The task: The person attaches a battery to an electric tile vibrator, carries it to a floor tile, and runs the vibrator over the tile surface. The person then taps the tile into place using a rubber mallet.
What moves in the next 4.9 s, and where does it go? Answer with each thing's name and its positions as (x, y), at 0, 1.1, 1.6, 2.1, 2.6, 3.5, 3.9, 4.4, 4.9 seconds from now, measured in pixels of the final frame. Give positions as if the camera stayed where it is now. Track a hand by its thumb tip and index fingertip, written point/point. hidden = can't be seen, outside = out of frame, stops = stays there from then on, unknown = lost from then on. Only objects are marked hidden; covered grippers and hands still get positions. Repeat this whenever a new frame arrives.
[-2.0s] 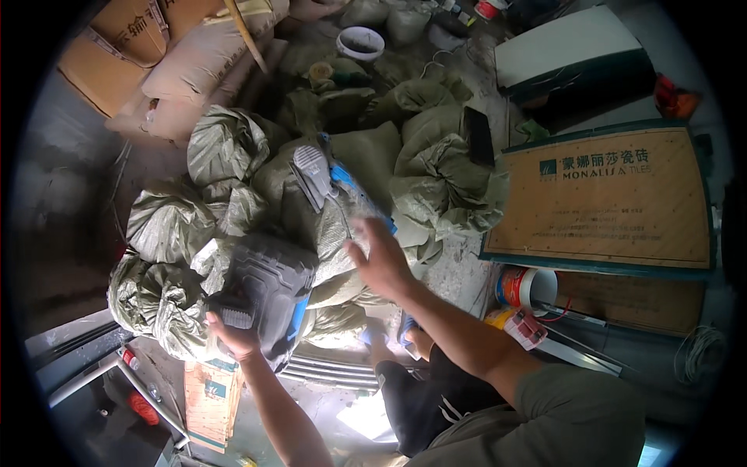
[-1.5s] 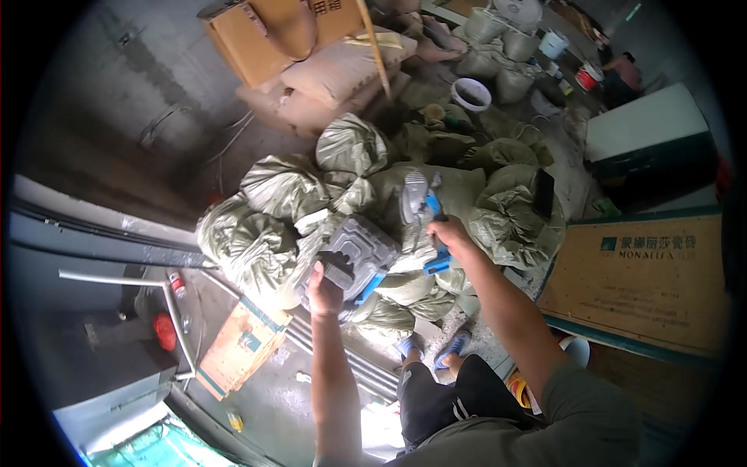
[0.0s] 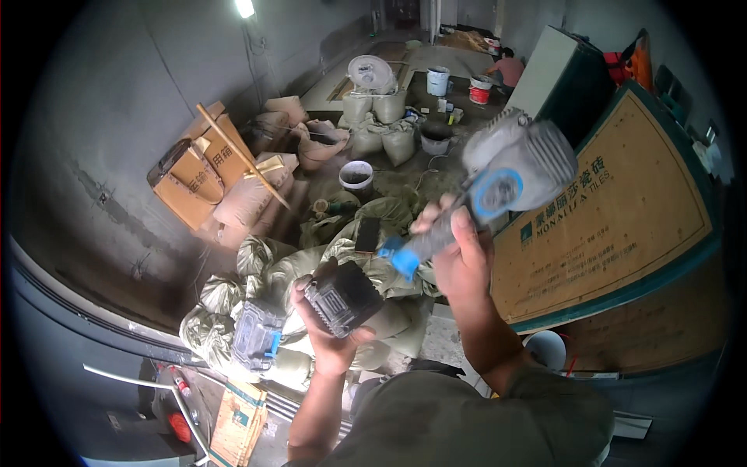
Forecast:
grey and blue tile vibrator: (493, 190) (469, 255) (453, 237) (440, 244) (433, 242) (385, 245) (338, 283) (301, 286) (314, 283)
black battery pack: (342, 298) (307, 332) (301, 319) (302, 314) (303, 312) (321, 331) (345, 362) (336, 363) (328, 363)
left hand: (374, 337)/(306, 276) (363, 361)/(275, 345) (350, 344)/(269, 311) (348, 333)/(267, 305) (348, 332)/(272, 297) (331, 360)/(329, 294) (351, 386)/(352, 340) (348, 368)/(339, 342) (338, 382)/(325, 345)
right hand: (449, 212)/(450, 212) (395, 286)/(397, 279) (377, 261)/(389, 260) (378, 255)/(380, 261) (373, 254)/(375, 257) (336, 286)/(335, 275) (316, 326)/(331, 335) (308, 344)/(325, 324) (314, 342)/(332, 323)

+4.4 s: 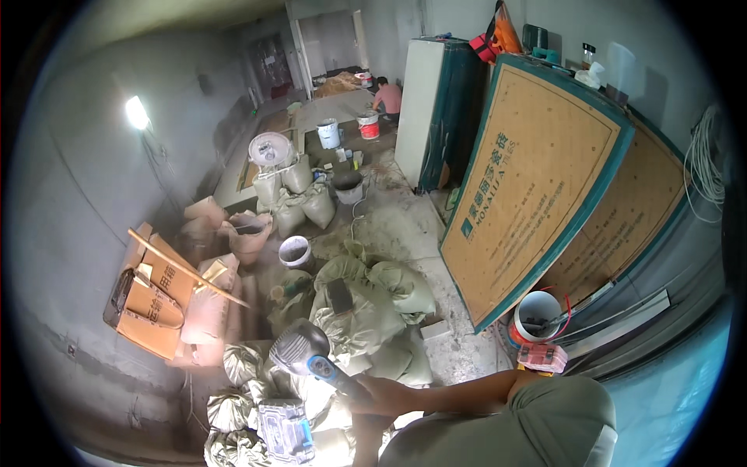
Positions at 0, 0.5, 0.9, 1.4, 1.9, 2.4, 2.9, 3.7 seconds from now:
grey and blue tile vibrator: (317, 363) (328, 355) (313, 361) (296, 399) (313, 400) (387, 356) (480, 305) (537, 300)
black battery pack: (387, 410) (378, 416) (379, 437) (385, 457) outside (410, 434) (518, 352) hidden
left hand: (396, 411)/(375, 394) (396, 425)/(365, 403) (299, 424)/(327, 417) (319, 461)/(299, 428) (294, 457)/(314, 425) (343, 420)/(340, 403) (399, 387)/(399, 389) (418, 326)/(416, 333)
right hand: (353, 408)/(356, 385) (357, 404)/(360, 381) (358, 418)/(345, 402) (357, 447)/(344, 433) (341, 442)/(349, 441) (392, 420)/(390, 405) (485, 322)/(485, 319) (541, 296)/(541, 311)

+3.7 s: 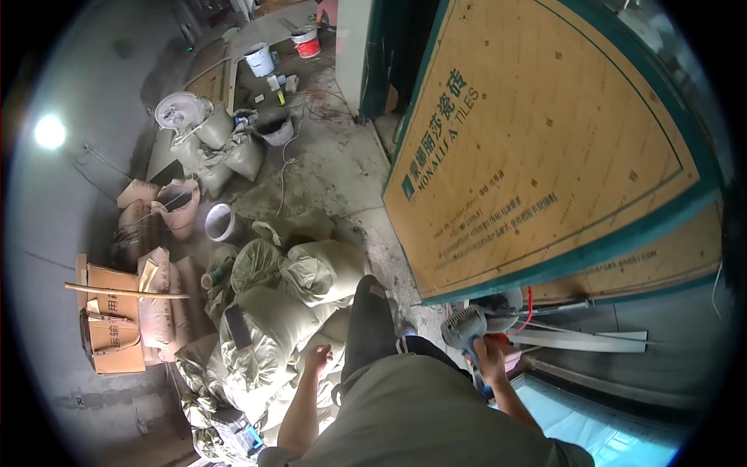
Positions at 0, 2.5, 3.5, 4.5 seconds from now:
grey and blue tile vibrator: (473, 341) (322, 37) (277, 37) (249, 26)
left hand: (330, 344)/(330, 347) (253, 77)/(250, 79) (204, 69)/(206, 71) (204, 55)/(204, 56)
right hand: (478, 342)/(476, 354) (322, 34)/(326, 39) (278, 34)/(279, 37) (249, 24)/(251, 26)

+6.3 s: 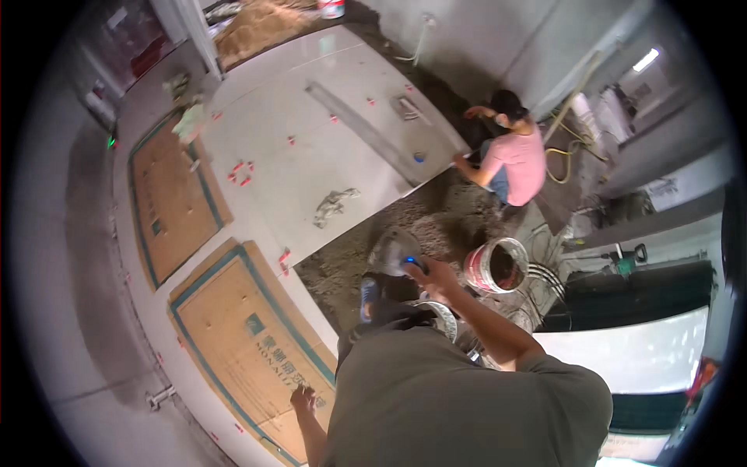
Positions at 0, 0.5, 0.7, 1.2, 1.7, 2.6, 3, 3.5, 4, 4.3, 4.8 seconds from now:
grey and blue tile vibrator: (404, 258) (438, 272) (449, 287) (435, 316) (418, 281) (328, 88) (328, 77) (273, 33) (240, 63) (237, 82) (239, 84)
black battery pack: hidden hidden (457, 346) hidden hidden (353, 93) (319, 56) (289, 25) (256, 51) (252, 69) (249, 75)
left hand: (300, 384)/(302, 387) (288, 347)/(290, 350) (274, 325)/(276, 329) (277, 328)/(278, 329) (264, 279)/(263, 280) (253, 144)/(252, 150) (237, 117)/(238, 123) (232, 87)/(231, 97) (220, 89)/(221, 94) (223, 99)/(218, 101) (224, 97)/(216, 98)
right hand: (407, 268)/(416, 271) (444, 275)/(443, 291) (455, 291)/(450, 304) (437, 316)/(450, 325) (423, 278)/(427, 278) (326, 79)/(337, 92) (323, 72)/(335, 83) (272, 29)/(281, 33) (239, 60)/(247, 62) (237, 78)/(244, 82) (239, 79)/(245, 83)

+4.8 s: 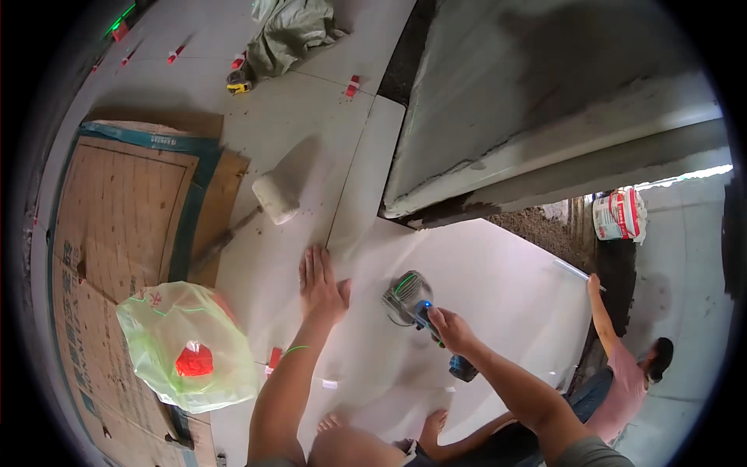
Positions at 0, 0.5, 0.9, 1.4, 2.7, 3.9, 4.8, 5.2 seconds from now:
grey and blue tile vibrator: (418, 305) (408, 300) (401, 294) (392, 285) (448, 320) (463, 329) (475, 347) (438, 347)
black battery pack: (463, 368) (459, 362) (452, 361) (445, 354) (492, 367) (504, 370) (492, 382) (486, 387)
left hand: (347, 282)/(321, 251) (344, 282)/(318, 252) (342, 280)/(319, 251) (338, 282)/(317, 252) (374, 323)/(352, 298) (306, 348)/(297, 356) (368, 343)/(348, 315) (362, 342)/(340, 310)
right hand: (432, 308)/(429, 325) (421, 305)/(419, 314) (413, 298)/(409, 308) (406, 288)/(403, 304) (465, 318)/(459, 338) (479, 328)/(474, 344) (488, 347)/(487, 359) (456, 348)/(454, 360)

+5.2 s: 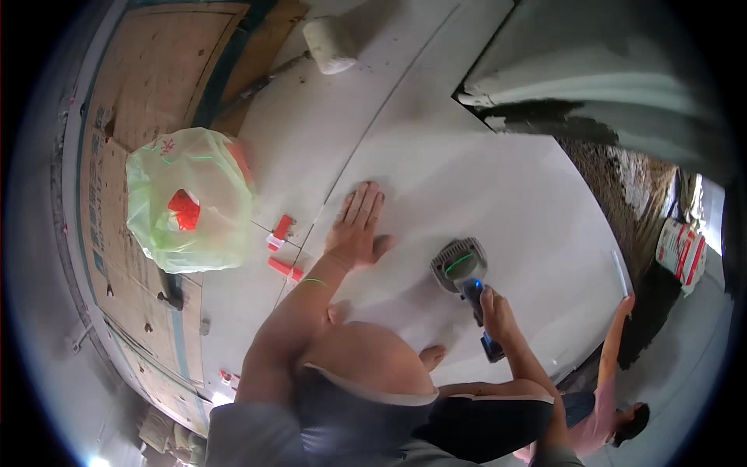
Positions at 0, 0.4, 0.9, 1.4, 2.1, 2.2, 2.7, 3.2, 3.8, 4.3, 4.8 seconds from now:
grey and blue tile vibrator: (468, 277) (540, 305) (559, 309) (558, 282) (588, 320) (587, 312) (582, 311) (594, 313) (605, 319) (607, 315) (573, 345)
black battery pack: (495, 348) (524, 368) (527, 364) (528, 344) (550, 351) (550, 344) (549, 349) (569, 358) (576, 354) (575, 346) (562, 368)
left hand: (389, 238)/(377, 193) (395, 219)/(402, 174) (536, 237)/(540, 199) (527, 233)/(535, 196) (526, 210)/(541, 181) (526, 208)/(544, 178) (601, 314)/(600, 304) (608, 304)/(603, 300) (616, 315)/(612, 308) (617, 310)/(614, 302) (579, 342)/(577, 336)
right hand: (486, 288)/(478, 300) (550, 317)/(532, 324) (562, 322)/(542, 326) (548, 306)/(556, 292) (592, 326)/(572, 326) (591, 321)/(571, 319) (578, 313)/(565, 310) (596, 318)/(581, 317) (608, 326)/(595, 323) (610, 322)/(597, 318) (578, 349)/(567, 342)

